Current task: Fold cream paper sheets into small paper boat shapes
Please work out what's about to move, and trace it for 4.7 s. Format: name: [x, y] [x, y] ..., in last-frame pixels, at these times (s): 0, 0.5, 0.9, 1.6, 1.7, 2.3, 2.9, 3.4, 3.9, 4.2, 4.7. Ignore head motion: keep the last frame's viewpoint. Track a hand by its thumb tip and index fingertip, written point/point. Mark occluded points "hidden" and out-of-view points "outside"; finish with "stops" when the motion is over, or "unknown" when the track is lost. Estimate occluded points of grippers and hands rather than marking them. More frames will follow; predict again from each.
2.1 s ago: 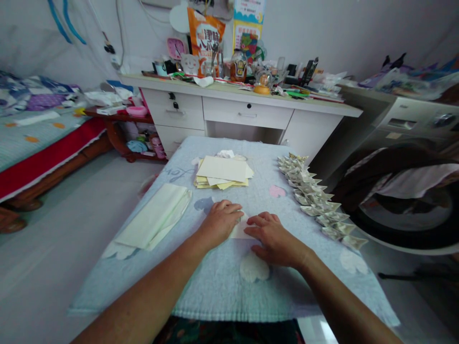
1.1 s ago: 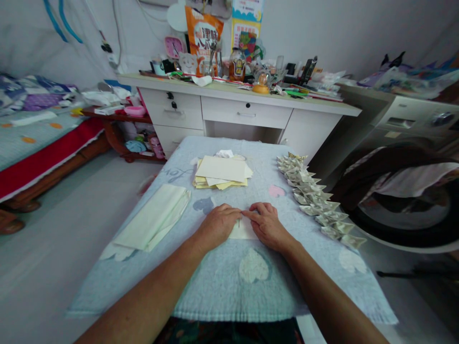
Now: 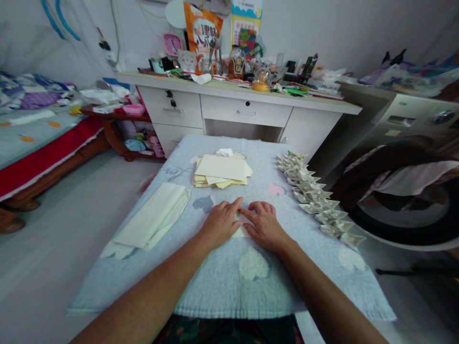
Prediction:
left hand: [240, 222]/[243, 199] [240, 224]/[244, 206] [241, 225]/[247, 210] [241, 225]/[245, 216] [240, 224]/[245, 212] [239, 217]/[240, 207] [236, 215]/[241, 214] [236, 220]/[240, 223] [237, 239]/[240, 225] [237, 236]/[240, 224] [236, 223]/[238, 226]
right hand: [246, 225]/[239, 210] [244, 226]/[239, 210] [249, 230]/[243, 216] [265, 229]/[262, 231] [257, 221]/[256, 219] [246, 219]/[248, 218] [251, 220]/[246, 216] [251, 225]/[246, 219] [246, 237]/[243, 222] [244, 235]/[243, 221] [245, 231]/[243, 222]

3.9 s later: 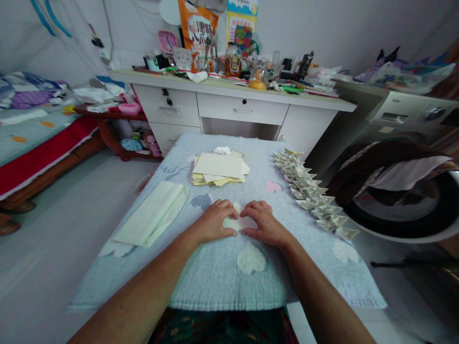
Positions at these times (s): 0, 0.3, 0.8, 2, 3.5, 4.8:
left hand: [235, 235]/[237, 222] [234, 232]/[237, 221] [234, 220]/[236, 223] [235, 224]/[238, 222] [232, 217]/[230, 217] [225, 219]/[234, 221]
right hand: [243, 233]/[240, 218] [242, 231]/[240, 218] [243, 228]/[241, 219] [245, 220]/[243, 219] [247, 214]/[252, 215] [250, 216]/[243, 217]

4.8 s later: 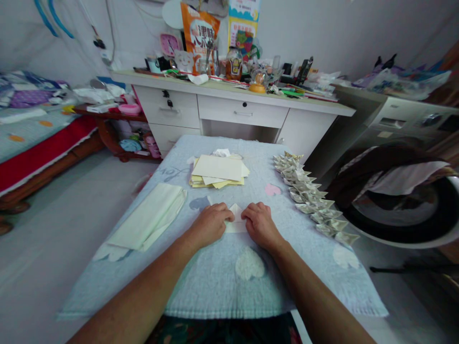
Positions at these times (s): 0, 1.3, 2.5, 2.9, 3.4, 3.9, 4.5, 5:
cream folded paper sheet: [236, 221] [236, 221] [239, 210] [244, 213] [250, 209] [261, 208] [239, 212] [236, 220]
left hand: [223, 222]/[233, 224] [218, 220]/[221, 217] [236, 212]/[234, 209] [242, 220]/[242, 210] [241, 220]/[234, 225] [244, 223]/[244, 220] [235, 214]/[235, 201] [227, 219]/[232, 204]
right hand: [249, 220]/[242, 220] [255, 219]/[256, 212] [252, 208]/[257, 196] [251, 210]/[249, 209] [253, 206]/[250, 202] [260, 207]/[262, 209] [256, 219]/[249, 202] [259, 227]/[247, 222]

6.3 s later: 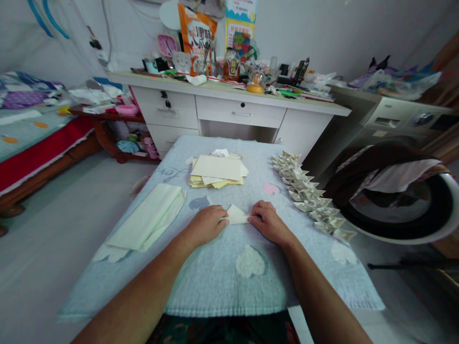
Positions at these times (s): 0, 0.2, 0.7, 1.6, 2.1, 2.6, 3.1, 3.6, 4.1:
cream folded paper sheet: [236, 216] [235, 216] [234, 215] [233, 215] stops
left hand: [228, 221]/[226, 225] [226, 220]/[224, 224] [224, 220]/[220, 226] [223, 221]/[218, 223] [222, 220]/[218, 222] [219, 220]/[212, 224] [216, 221]/[217, 213] [216, 225]/[218, 215] [216, 225]/[220, 225]
right hand: [249, 219]/[251, 222] [248, 217]/[251, 220] [247, 213]/[252, 218] [244, 215]/[243, 212] [233, 229]/[228, 228] [232, 231]/[227, 226] [225, 245]/[220, 225] [228, 250]/[223, 227] [235, 245]/[231, 225]

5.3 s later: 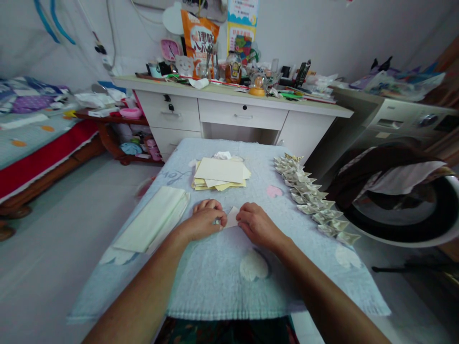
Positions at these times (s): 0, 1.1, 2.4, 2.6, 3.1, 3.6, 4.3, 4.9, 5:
cream folded paper sheet: [232, 218] [231, 217] [243, 204] [244, 205] [243, 205] [242, 205] [244, 206] stops
left hand: [219, 228]/[223, 228] [231, 223]/[232, 216] [233, 218]/[237, 219] [234, 221]/[238, 222] [240, 220]/[239, 212] [237, 217]/[235, 214] [238, 219]/[235, 213] [234, 218]/[235, 208] [233, 219]/[237, 206]
right hand: [242, 223]/[238, 225] [237, 223]/[234, 222] [246, 207]/[242, 211] [245, 209]/[242, 211] [242, 212]/[242, 215] [237, 215]/[234, 212] [238, 217]/[234, 213] [240, 218]/[239, 213] [241, 217]/[240, 212]

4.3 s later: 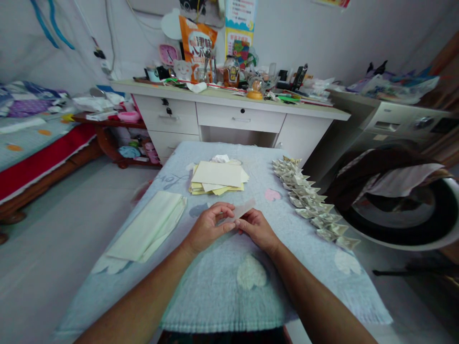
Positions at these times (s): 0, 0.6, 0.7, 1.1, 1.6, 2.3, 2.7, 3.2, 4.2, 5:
cream folded paper sheet: [242, 210] [240, 213] [241, 213] [246, 215] [243, 217] [235, 222] [242, 220] [240, 223] [243, 230] [235, 223]
left hand: [235, 224]/[233, 218] [231, 223]/[232, 213] [231, 224]/[234, 211] [237, 229]/[240, 211] [234, 231]/[239, 205] [229, 226]/[235, 204] [237, 233]/[235, 201] [234, 213]/[238, 217] [236, 217]/[238, 217] [228, 211]/[230, 212]
right hand: [235, 222]/[231, 218] [238, 223]/[236, 218] [238, 222]/[238, 216] [242, 216]/[243, 211] [242, 218]/[241, 216] [240, 224]/[236, 216] [241, 222]/[238, 217] [238, 221]/[233, 217] [234, 222]/[238, 219] [242, 217]/[241, 217]

